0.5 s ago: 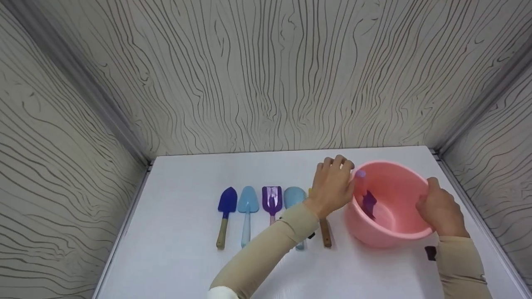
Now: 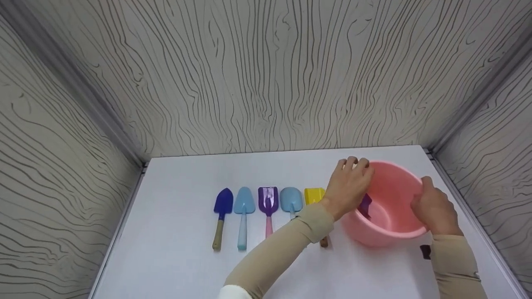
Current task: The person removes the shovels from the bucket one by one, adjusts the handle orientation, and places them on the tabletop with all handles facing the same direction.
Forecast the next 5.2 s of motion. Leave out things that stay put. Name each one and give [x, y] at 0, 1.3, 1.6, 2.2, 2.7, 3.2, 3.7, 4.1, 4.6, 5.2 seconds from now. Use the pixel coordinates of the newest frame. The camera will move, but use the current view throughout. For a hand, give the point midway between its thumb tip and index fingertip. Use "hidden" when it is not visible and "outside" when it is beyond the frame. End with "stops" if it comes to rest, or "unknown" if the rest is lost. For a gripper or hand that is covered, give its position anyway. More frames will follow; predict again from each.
purple shovel with pink handle: [365, 202] [354, 181] [352, 187] [366, 191] [381, 195] [370, 186] [336, 176] [297, 172] [252, 177] [217, 192]
left hand: [373, 185] [365, 202] [369, 210] [374, 210] [375, 212] [366, 208] [336, 191] [302, 187] [258, 191] [223, 205]

